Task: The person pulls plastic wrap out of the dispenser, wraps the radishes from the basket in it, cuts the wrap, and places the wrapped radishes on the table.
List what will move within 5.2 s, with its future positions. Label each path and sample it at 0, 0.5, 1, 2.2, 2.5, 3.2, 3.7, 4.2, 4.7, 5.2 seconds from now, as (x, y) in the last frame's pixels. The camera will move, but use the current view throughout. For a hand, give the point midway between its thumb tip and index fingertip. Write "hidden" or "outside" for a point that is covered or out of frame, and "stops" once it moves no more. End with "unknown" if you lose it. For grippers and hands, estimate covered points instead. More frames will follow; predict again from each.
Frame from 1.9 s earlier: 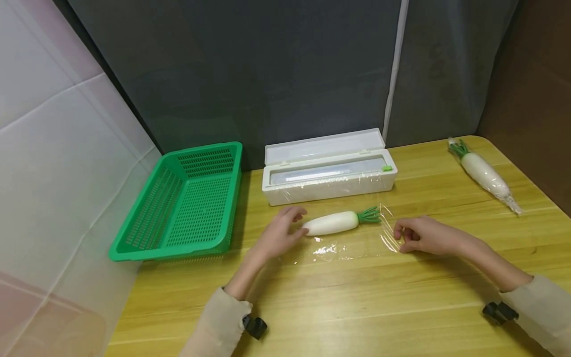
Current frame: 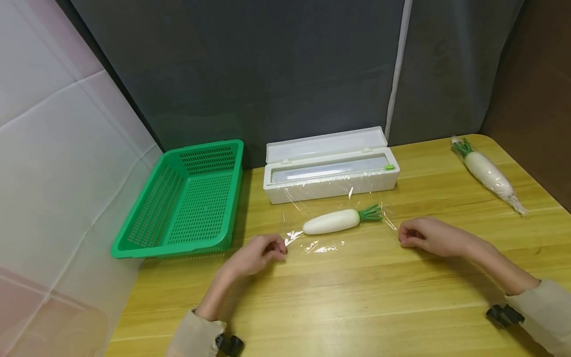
white radish with green stalks: (341, 220) (341, 220) (339, 216) (337, 213) stops
sheet of clear plastic wrap: (340, 223) (340, 217) (338, 210) (334, 207) (334, 207) (335, 206) (336, 207) (336, 206) (338, 202) (338, 202)
left hand: (273, 255) (270, 244) (268, 231) (269, 212) (269, 211) (274, 219) (274, 217) (271, 210) (278, 198) (294, 188)
right hand: (389, 243) (390, 234) (388, 214) (376, 192) (376, 194) (374, 203) (374, 202) (378, 193) (387, 176) (379, 166)

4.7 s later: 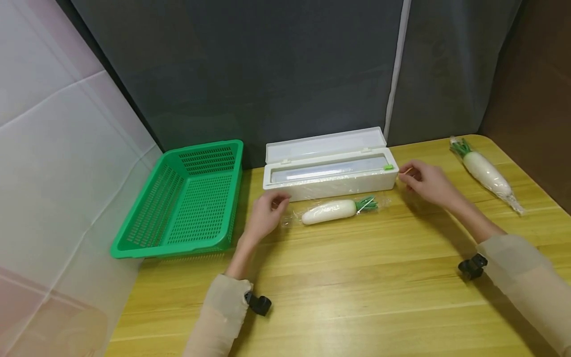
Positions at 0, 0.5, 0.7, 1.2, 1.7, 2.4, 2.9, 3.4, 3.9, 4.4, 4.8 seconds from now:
left hand: (278, 198) (293, 188) (300, 184) (323, 177) (346, 173) (371, 166) (377, 165) (375, 167) (368, 167) (360, 169) (353, 170)
right hand: (386, 176) (378, 166) (375, 166) (368, 167) stops

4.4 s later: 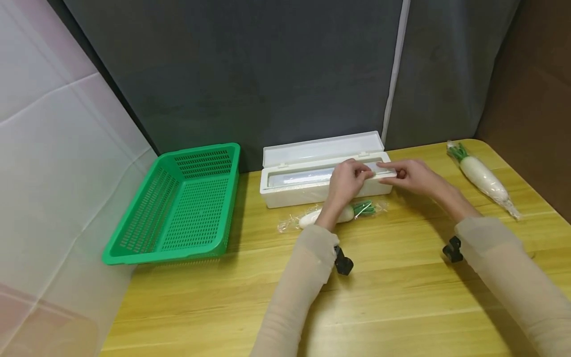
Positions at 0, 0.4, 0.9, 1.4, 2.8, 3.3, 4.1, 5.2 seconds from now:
left hand: (358, 173) (351, 173) (327, 177) (317, 179) (274, 184) (257, 185) (255, 184) (271, 184)

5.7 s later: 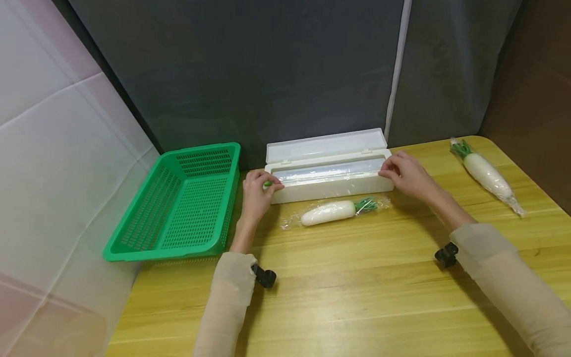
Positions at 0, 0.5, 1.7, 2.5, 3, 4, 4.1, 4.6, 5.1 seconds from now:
left hand: (269, 185) (269, 187) (272, 210) (279, 227) (281, 225) (289, 212) (289, 214) (292, 217) (289, 213)
right hand: (369, 174) (370, 174) (377, 190) (375, 203) (373, 205) (357, 200) (357, 201) (358, 206) (362, 200)

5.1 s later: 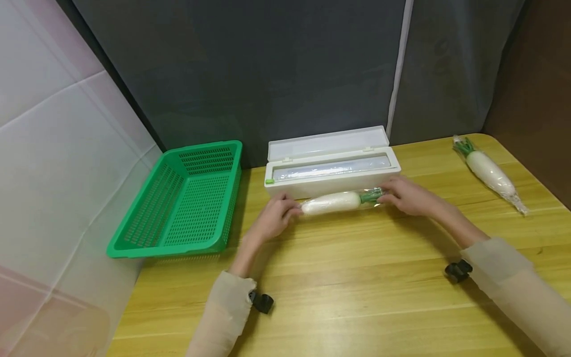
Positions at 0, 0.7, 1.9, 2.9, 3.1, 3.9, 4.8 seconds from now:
white radish with green stalks: (340, 201) (340, 194) (340, 185) (339, 187) (339, 187) (343, 190) (354, 168)
sheet of clear plastic wrap: (340, 201) (340, 194) (340, 185) (339, 187) (339, 187) (343, 190) (354, 168)
left hand: (290, 211) (285, 206) (279, 196) (283, 195) (292, 193) (314, 209) (328, 193)
right hand: (364, 198) (370, 192) (377, 177) (372, 178) (372, 177) (370, 164) (350, 169)

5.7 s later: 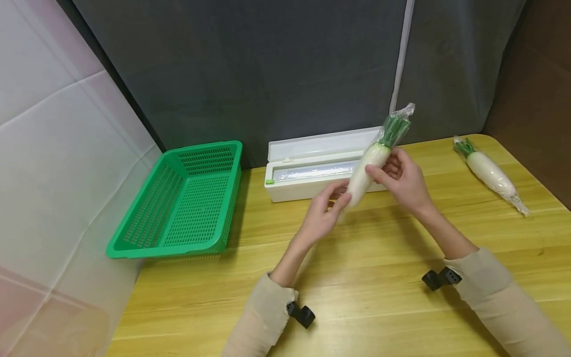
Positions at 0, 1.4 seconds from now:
white radish with green stalks: (373, 163) (429, 154)
sheet of clear plastic wrap: (373, 163) (429, 154)
left hand: (337, 187) (300, 189)
right hand: (361, 162) (415, 142)

